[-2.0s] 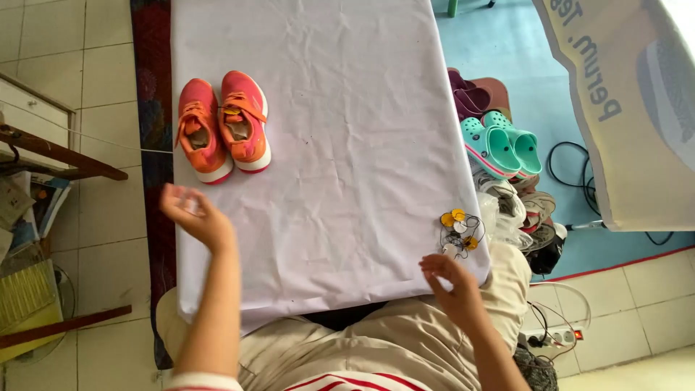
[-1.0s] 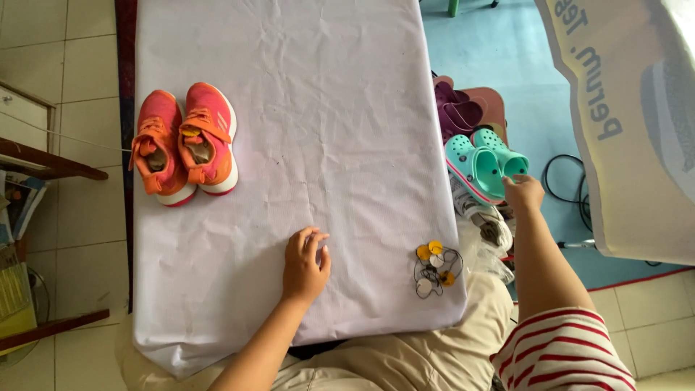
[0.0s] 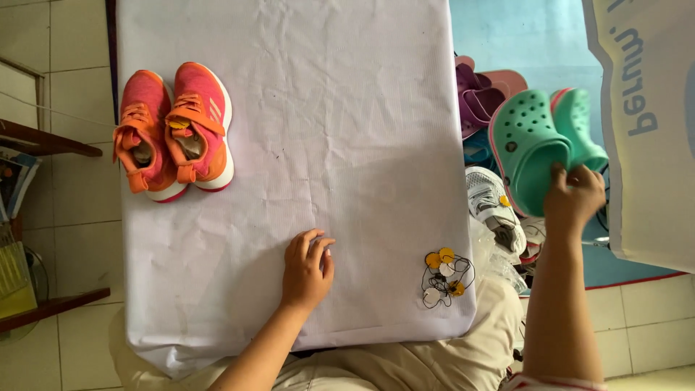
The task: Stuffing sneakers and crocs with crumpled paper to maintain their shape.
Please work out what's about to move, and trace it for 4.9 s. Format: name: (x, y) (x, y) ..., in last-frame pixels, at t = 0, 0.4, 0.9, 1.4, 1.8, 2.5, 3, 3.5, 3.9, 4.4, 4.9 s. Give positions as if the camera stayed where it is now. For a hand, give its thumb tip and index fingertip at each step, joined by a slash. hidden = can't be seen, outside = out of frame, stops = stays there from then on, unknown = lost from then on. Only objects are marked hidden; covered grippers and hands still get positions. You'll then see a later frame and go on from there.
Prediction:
mint green croc (left foot): (528, 152) (369, 244) (295, 279) (281, 297) (275, 294) (262, 291) (253, 303) stops
mint green croc (right foot): (577, 133) (417, 183) (360, 247) (350, 274) (350, 274) (322, 304) (308, 318) (307, 305) (290, 356) stops
left hand: (326, 253)/(331, 242) (330, 251)/(337, 246) (308, 276)/(288, 249) (282, 283)/(272, 262) (316, 290)/(301, 263) (288, 303)/(271, 264) (350, 300)/(351, 301) (350, 290)/(354, 293) (358, 297)/(353, 298) (327, 295)/(330, 284) (319, 299)/(326, 293)
right hand: (558, 170)/(563, 174) (416, 226)/(427, 230) (333, 266)/(352, 263) (352, 304)/(351, 298) (374, 285)/(391, 259) (346, 315)/(355, 285) (388, 277)/(396, 264) (380, 276)/(382, 269) (391, 280)/(390, 280) (367, 283)/(369, 280) (345, 299)/(346, 281)

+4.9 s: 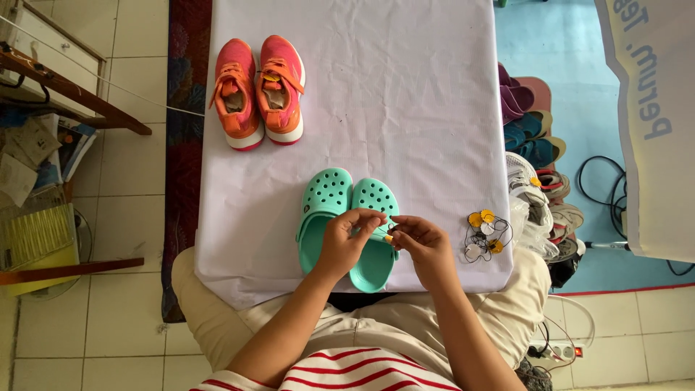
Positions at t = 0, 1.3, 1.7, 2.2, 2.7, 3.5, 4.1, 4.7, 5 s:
yellow tag on black string: (389, 238) (422, 255) (421, 255) (419, 255) (418, 257) (416, 264) (434, 272) (434, 271) (441, 273)
left hand: (380, 222)/(385, 217) (381, 217)/(386, 214) (412, 238)/(418, 235) (380, 233)/(386, 220) (390, 245)/(381, 245) (395, 244)/(389, 246) (382, 231)/(381, 230) stops
right hand: (394, 234)/(395, 220) (398, 244)/(401, 242) (393, 247)/(395, 245) (409, 232)/(414, 227) (406, 233)/(410, 228) (391, 240)/(397, 236) (421, 230)/(442, 205) (443, 225)/(446, 213) (442, 226)/(445, 212)

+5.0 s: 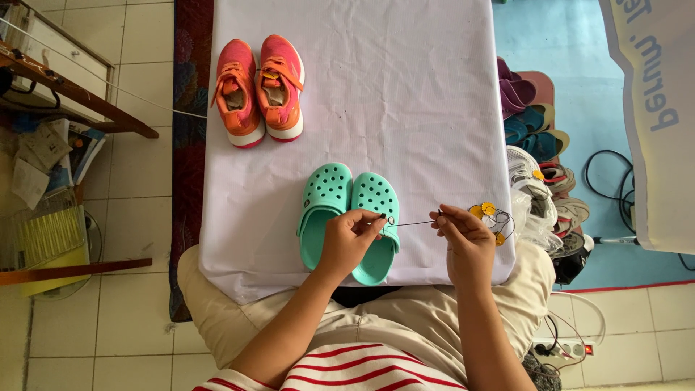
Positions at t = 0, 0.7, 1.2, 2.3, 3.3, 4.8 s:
yellow tag on black string: (391, 225) (392, 226) (388, 227) (377, 226) stops
left hand: (382, 222)/(383, 223) (388, 227)/(382, 225) (385, 224)/(382, 218) (367, 214)/(370, 210) (376, 219)/(374, 216) (378, 220)/(376, 217)
right hand: (440, 221)/(443, 207) (428, 225)/(431, 213) (407, 229)/(410, 222) (386, 226)/(387, 223) stops

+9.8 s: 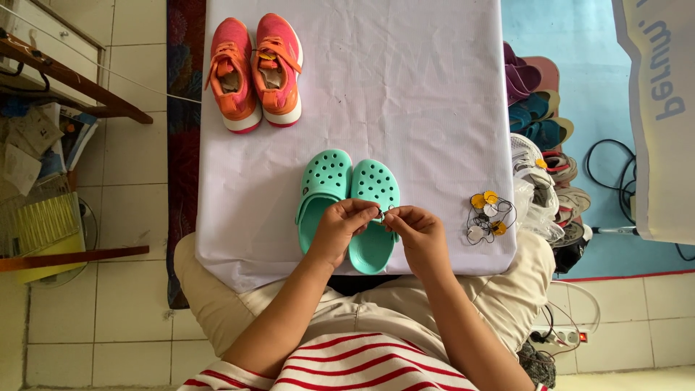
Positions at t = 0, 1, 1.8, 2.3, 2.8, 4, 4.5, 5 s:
yellow tag on black string: (380, 217) (381, 218) (384, 217) (383, 218) (385, 219) (381, 217) (371, 204) (374, 207)
left hand: (376, 210)/(376, 205) (383, 212)/(380, 209) (383, 215)/(381, 213) (382, 219)/(381, 215) (383, 223)/(381, 218) (380, 216)/(377, 212) (371, 187)/(372, 181) (373, 181)/(374, 177)
right hand: (385, 216)/(387, 217) (384, 217)/(386, 220) (382, 218)/(385, 220) (381, 221)/(385, 223) (381, 224)/(384, 226) (382, 222)/(382, 219) (405, 209)/(405, 200) (390, 233)/(391, 234)

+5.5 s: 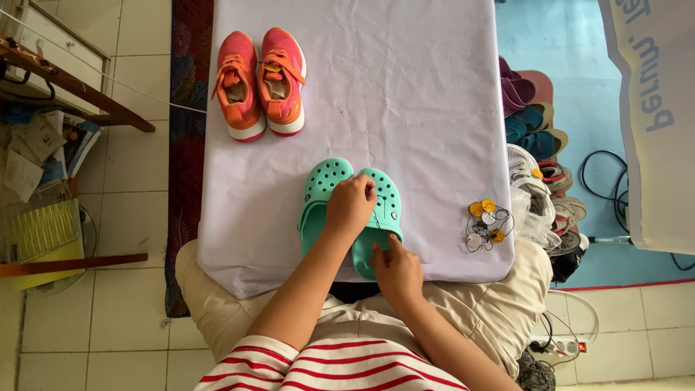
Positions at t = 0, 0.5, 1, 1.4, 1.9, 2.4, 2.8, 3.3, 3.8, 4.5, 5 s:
mint green croc (right foot): (378, 223) (377, 224) (377, 224) (377, 224) (377, 224) (377, 224) (377, 224) (377, 224) (377, 224) (378, 225) (383, 207)
yellow tag on black string: (377, 222) (380, 238) (391, 233) (396, 220) (393, 221) (390, 218) (389, 214) (390, 213) (392, 214) (392, 214) (400, 195)
left hand: (369, 192)/(370, 188) (370, 192)/(370, 187) (367, 191)/(368, 186) (366, 190)/(366, 188) (366, 189)/(366, 185) (366, 188)/(367, 183) (366, 188)/(367, 185) (365, 187)/(367, 185) (357, 184)/(360, 175) (311, 226)/(304, 207) (315, 227)/(307, 211)
right hand: (378, 247)/(389, 236) (379, 236)/(383, 235) (398, 230)/(396, 236) (403, 214)/(401, 222) (398, 213)/(399, 217) (394, 220)/(396, 215) (393, 214)/(400, 205) (396, 215)/(400, 211) (403, 214)/(404, 212) (398, 240)/(406, 232) (403, 219)/(411, 213)

